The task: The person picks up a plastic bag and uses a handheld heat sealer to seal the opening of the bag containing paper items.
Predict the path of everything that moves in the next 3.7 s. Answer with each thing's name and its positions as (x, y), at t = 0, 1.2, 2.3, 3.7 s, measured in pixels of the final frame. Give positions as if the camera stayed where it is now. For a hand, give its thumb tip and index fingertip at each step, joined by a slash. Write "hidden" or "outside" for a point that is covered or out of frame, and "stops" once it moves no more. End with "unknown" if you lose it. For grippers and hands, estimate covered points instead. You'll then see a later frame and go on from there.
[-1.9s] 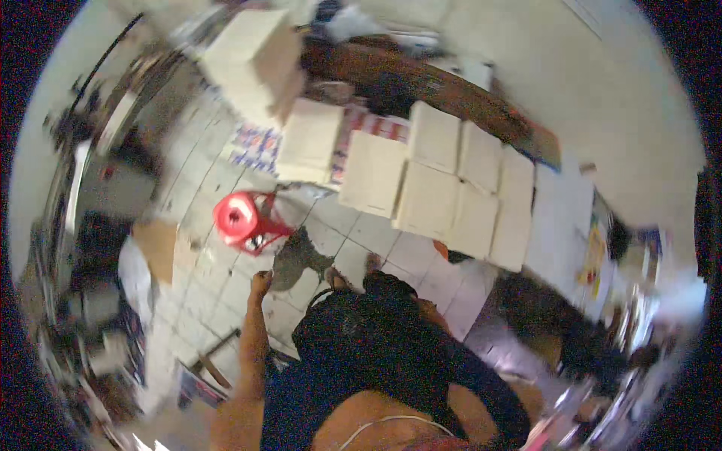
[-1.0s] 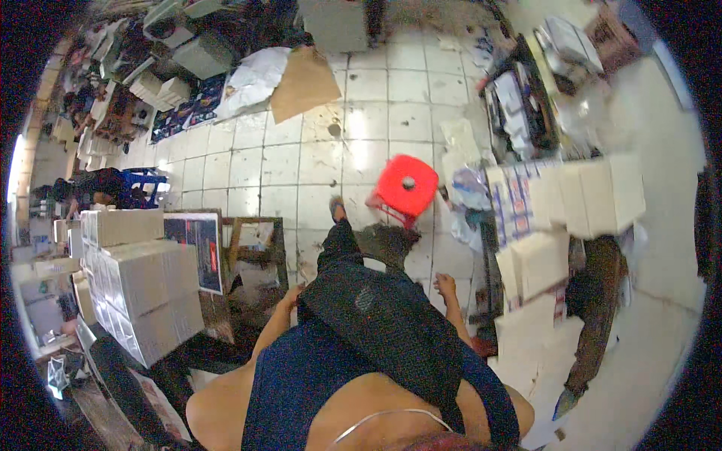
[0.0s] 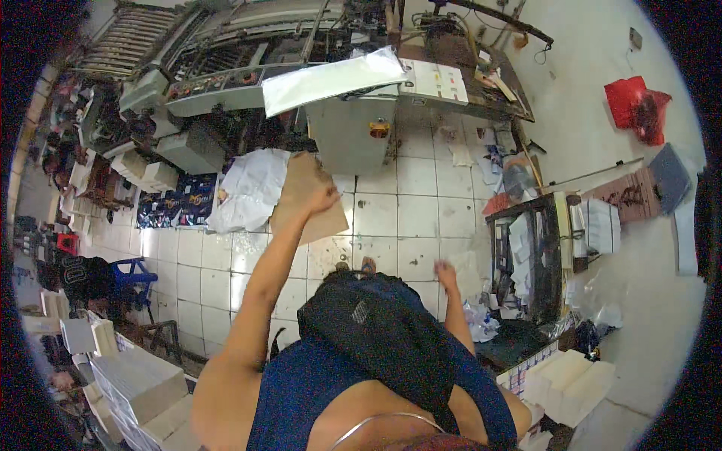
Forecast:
pack of clear plastic bags: (333, 81) (320, 70) (362, 162) (385, 158)
left hand: (340, 195)/(335, 186) (348, 54)/(339, 56) (340, 196)/(330, 201) (352, 225)/(347, 236)
right hand: (432, 261)/(435, 259) (383, 89)/(379, 91) (344, 174)/(351, 179) (321, 129)/(296, 144)

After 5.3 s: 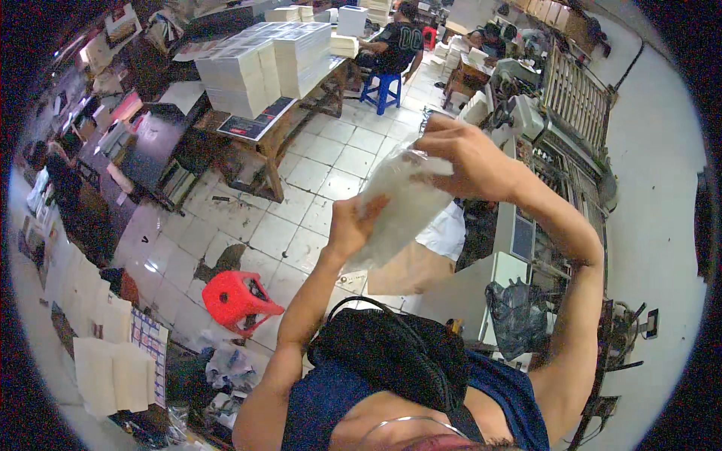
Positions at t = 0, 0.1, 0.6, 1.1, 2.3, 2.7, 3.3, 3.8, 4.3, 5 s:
pack of clear plastic bags: (397, 209) (400, 215) (403, 205) (404, 192) (416, 188) (413, 202) (409, 191) (408, 208) (414, 207) (417, 229)
large clear plastic bag: hidden hidden hidden hidden hidden hidden hidden hidden (433, 123) (453, 162)
left hand: (388, 200)/(384, 196) (392, 202)/(387, 197) (383, 217)/(380, 212) (365, 213)/(363, 209) (378, 210)/(376, 208) (379, 214)/(379, 212) (376, 221)/(374, 218) (378, 218)/(373, 217) (387, 227)/(385, 224) (394, 242)/(394, 239)
right hand: (422, 174)/(416, 153) (413, 186)/(414, 166) (422, 128)/(424, 128) (452, 121)/(454, 115) (459, 118)/(460, 112) (435, 162)/(455, 147) (449, 119)/(444, 113) (454, 144)/(441, 131) (485, 96)/(496, 93) (516, 95)/(505, 100)

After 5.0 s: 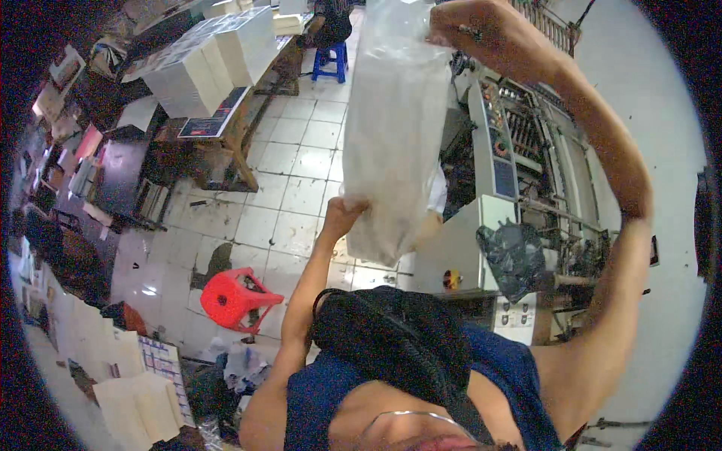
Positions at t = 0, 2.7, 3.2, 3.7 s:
pack of clear plastic bags: (389, 186) (413, 138) (526, 207) hidden
left hand: (368, 204)/(368, 201) (418, 116)/(407, 116) (510, 236)/(518, 232) (563, 181)/(574, 209)

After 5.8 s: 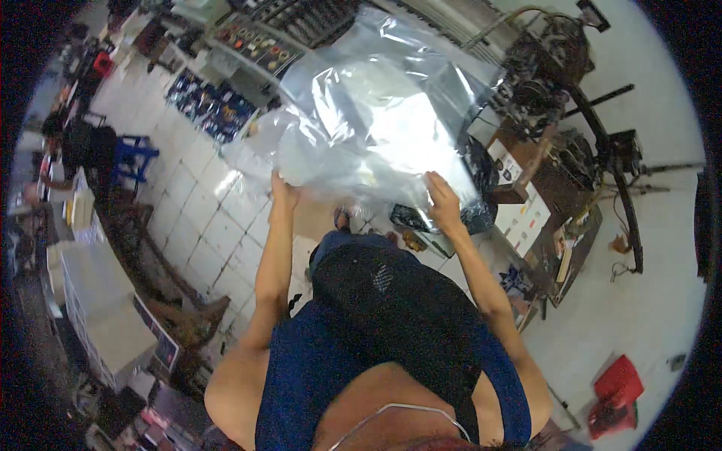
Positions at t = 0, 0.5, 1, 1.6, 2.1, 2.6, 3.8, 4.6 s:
large clear plastic bag: (378, 113) (387, 122) (495, 4) (413, 65) (396, 87) (391, 92) (380, 86) (381, 90)
left hand: (282, 159)/(285, 161) (316, 107)/(320, 104) unknown
right hand: (431, 196)/(427, 176) (466, 159)/(464, 141) unknown

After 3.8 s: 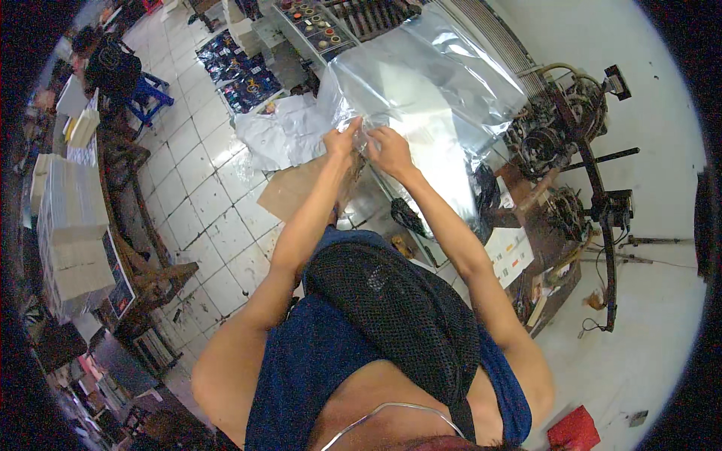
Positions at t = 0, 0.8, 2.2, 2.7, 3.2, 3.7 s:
large clear plastic bag: (417, 90) (418, 93) (403, 86) (411, 111) (450, 87) (469, 82)
left hand: (357, 117)/(351, 127) (355, 114)/(354, 122) (352, 118)/(341, 120) (391, 35)/(397, 23) outside outside
right hand: (367, 138)/(371, 131) (373, 121)/(376, 123) (400, 77)/(406, 76) (432, 83)/(451, 58) (552, 61)/(553, 60) (408, 147)/(420, 115)

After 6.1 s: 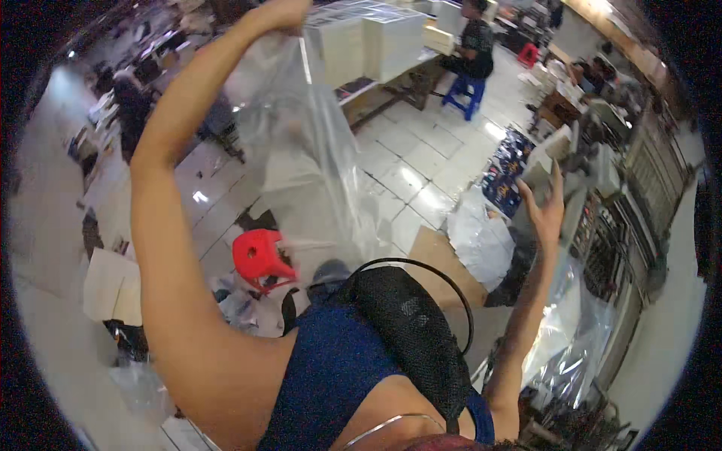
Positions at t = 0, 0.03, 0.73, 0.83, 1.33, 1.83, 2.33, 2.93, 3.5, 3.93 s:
large clear plastic bag: (305, 152) (303, 153) (207, 116) (207, 110) (205, 89) (200, 89) (164, 104) (116, 116) (85, 165) (70, 135)
left hand: (282, 31)/(283, 22) (284, 36)/(285, 30) (171, 73)/(172, 70) (164, 88)/(159, 88) (167, 91)/(161, 96) (165, 118)/(163, 122) (136, 119)/(135, 122) (92, 141)/(91, 145) (51, 184)/(49, 187) (56, 148)/(54, 151)
right hand: (522, 184)/(552, 166) (498, 158)/(528, 135) (236, 52)/(241, 51) (221, 48)/(228, 47) (206, 47)/(210, 46) (196, 64)/(197, 63) (174, 76)/(172, 78) (113, 90)/(113, 91) (62, 138)/(62, 140) (68, 117)/(66, 116)

